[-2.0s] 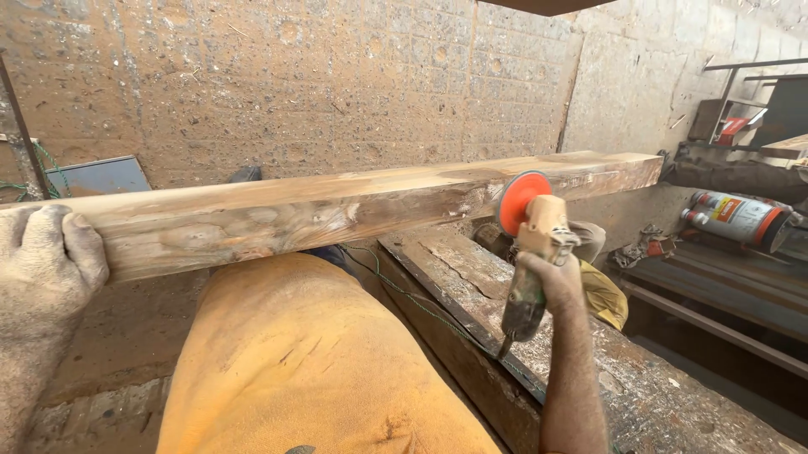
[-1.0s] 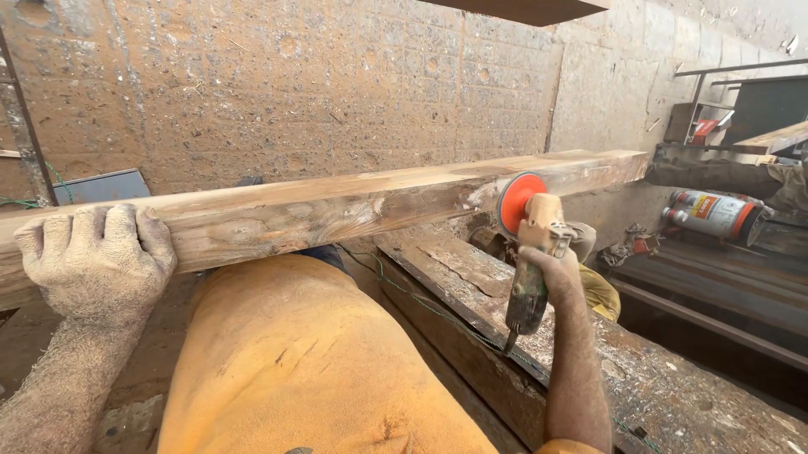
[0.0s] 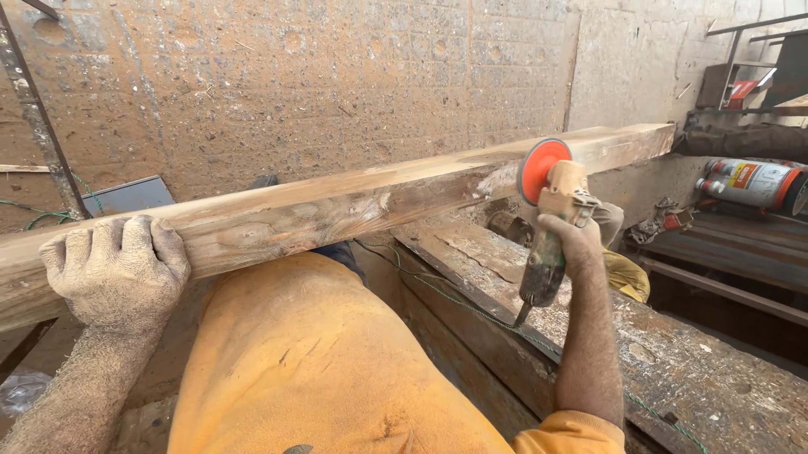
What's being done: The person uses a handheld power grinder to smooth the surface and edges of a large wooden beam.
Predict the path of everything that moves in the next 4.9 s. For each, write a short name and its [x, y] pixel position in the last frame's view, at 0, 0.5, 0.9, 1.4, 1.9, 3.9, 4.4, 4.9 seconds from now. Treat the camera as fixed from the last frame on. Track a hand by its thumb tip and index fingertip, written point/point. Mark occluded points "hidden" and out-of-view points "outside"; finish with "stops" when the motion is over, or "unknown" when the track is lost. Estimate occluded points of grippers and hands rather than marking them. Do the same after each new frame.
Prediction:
angle grinder with orange disc: [555, 221] [557, 231] [563, 226] [490, 246] [559, 246] [568, 135] [538, 111] [426, 132]
long pale wooden beam: [353, 204] [355, 200] [356, 196] [359, 198] [356, 206] [52, 340] stops
left hand: [146, 242]/[134, 240] [144, 238]/[128, 238] [139, 237]/[130, 237] [129, 244]/[116, 239] [131, 244]/[119, 239] unknown
right hand: [539, 224]/[551, 215] [546, 228]/[555, 223] [552, 222]/[560, 218] [478, 269]/[497, 251] [549, 242]/[555, 238] [573, 144]/[558, 122] [542, 131]/[522, 99] [429, 143]/[410, 114]

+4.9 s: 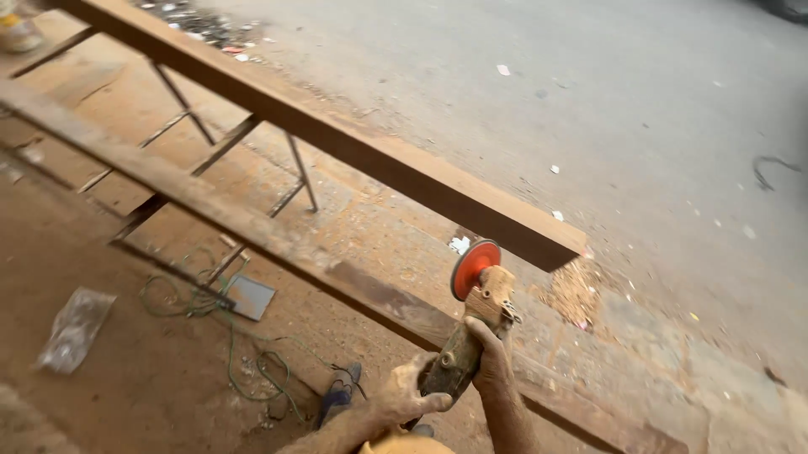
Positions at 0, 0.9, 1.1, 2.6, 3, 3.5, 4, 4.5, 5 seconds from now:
angle grinder with orange disc: [473, 322] [377, 371] [372, 372] [298, 290] [362, 307] [349, 309] [357, 309] [352, 310] [357, 306]
long pale wooden beam: [259, 236] [259, 236] [259, 236] [327, 258] [343, 243] [342, 239] [347, 237] [341, 238] [339, 237]
left hand: [446, 401]/[433, 358] [378, 424]/[360, 392] [396, 428]/[362, 392] [303, 336]/[273, 306] [357, 352]/[328, 311] [350, 356]/[318, 316] [351, 357]/[321, 315] [352, 360]/[318, 316] [359, 357]/[329, 311]
right hand: [469, 320]/[471, 310] [383, 398]/[374, 368] [398, 404]/[377, 375] [532, 379]/[535, 383] [538, 380]/[541, 383] [539, 380]/[542, 382] [535, 381]/[535, 385] stops

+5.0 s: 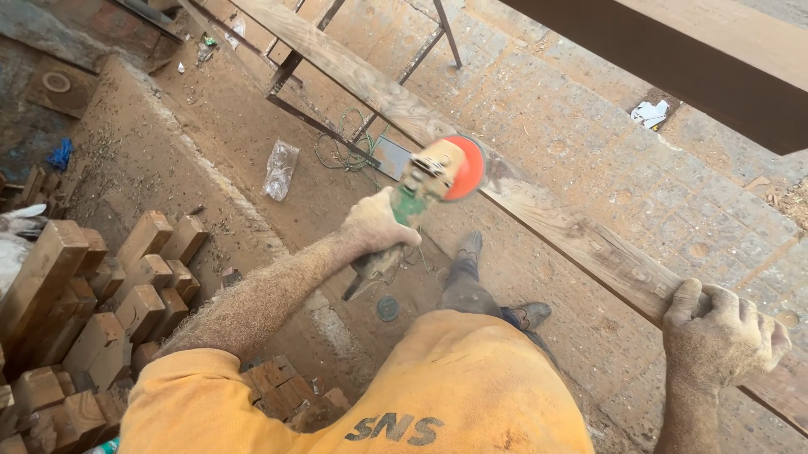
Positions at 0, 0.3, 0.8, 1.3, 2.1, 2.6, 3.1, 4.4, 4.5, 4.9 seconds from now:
angle grinder with orange disc: [417, 193] [427, 190] [387, 176] [387, 179] [427, 228] [386, 224] [394, 227] [381, 196] [421, 219] [404, 208]
long pale wooden beam: [419, 124] [425, 124] [441, 138] [447, 141] [404, 140] [383, 140] [386, 144] [382, 126] [401, 136] [396, 141]
left hand: [414, 244]/[392, 200] [427, 241]/[400, 199] [396, 219]/[374, 190] [399, 223]/[374, 195] [411, 282]/[381, 228] [384, 273]/[363, 233] [389, 277]/[366, 240] [387, 243]/[361, 212] [415, 269]/[391, 230] [411, 255]/[385, 224]
right hand: [704, 303]/[704, 306] [701, 294]/[707, 300] stops

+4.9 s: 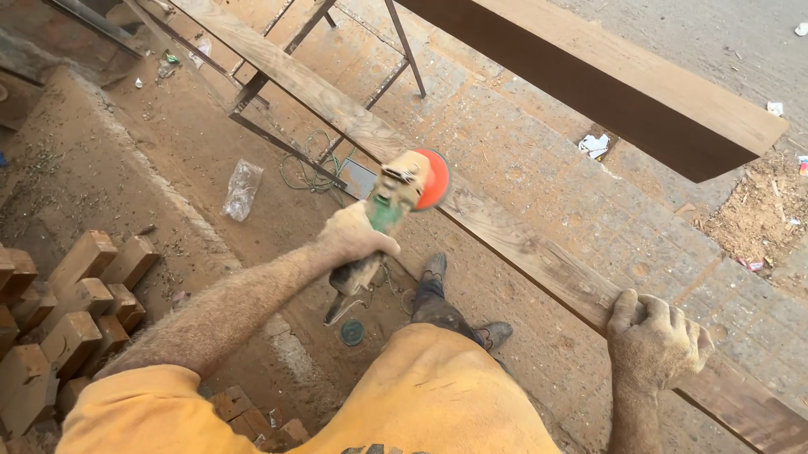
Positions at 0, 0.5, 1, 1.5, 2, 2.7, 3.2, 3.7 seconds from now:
angle grinder with orange disc: [390, 207] [435, 236] [407, 221] [421, 245] [415, 244] [388, 208] [408, 214] [427, 222]
long pale wooden beam: [385, 141] [407, 151] [412, 141] [418, 150] [419, 151] [441, 162] [430, 151] [431, 153]
left hand: [395, 252]/[369, 221] [425, 286]/[404, 243] [403, 276]/[378, 231] [410, 296]/[386, 250] [405, 295]/[379, 248] [393, 262]/[366, 225] [404, 264]/[384, 226] [417, 275]/[397, 228]
right hand: [634, 298]/[639, 307] [647, 305]/[646, 310] [645, 301]/[648, 308] [652, 305]/[653, 310] [655, 305]/[654, 310] [661, 304]/[662, 312] [663, 311]/[664, 318] [724, 345]/[734, 338]

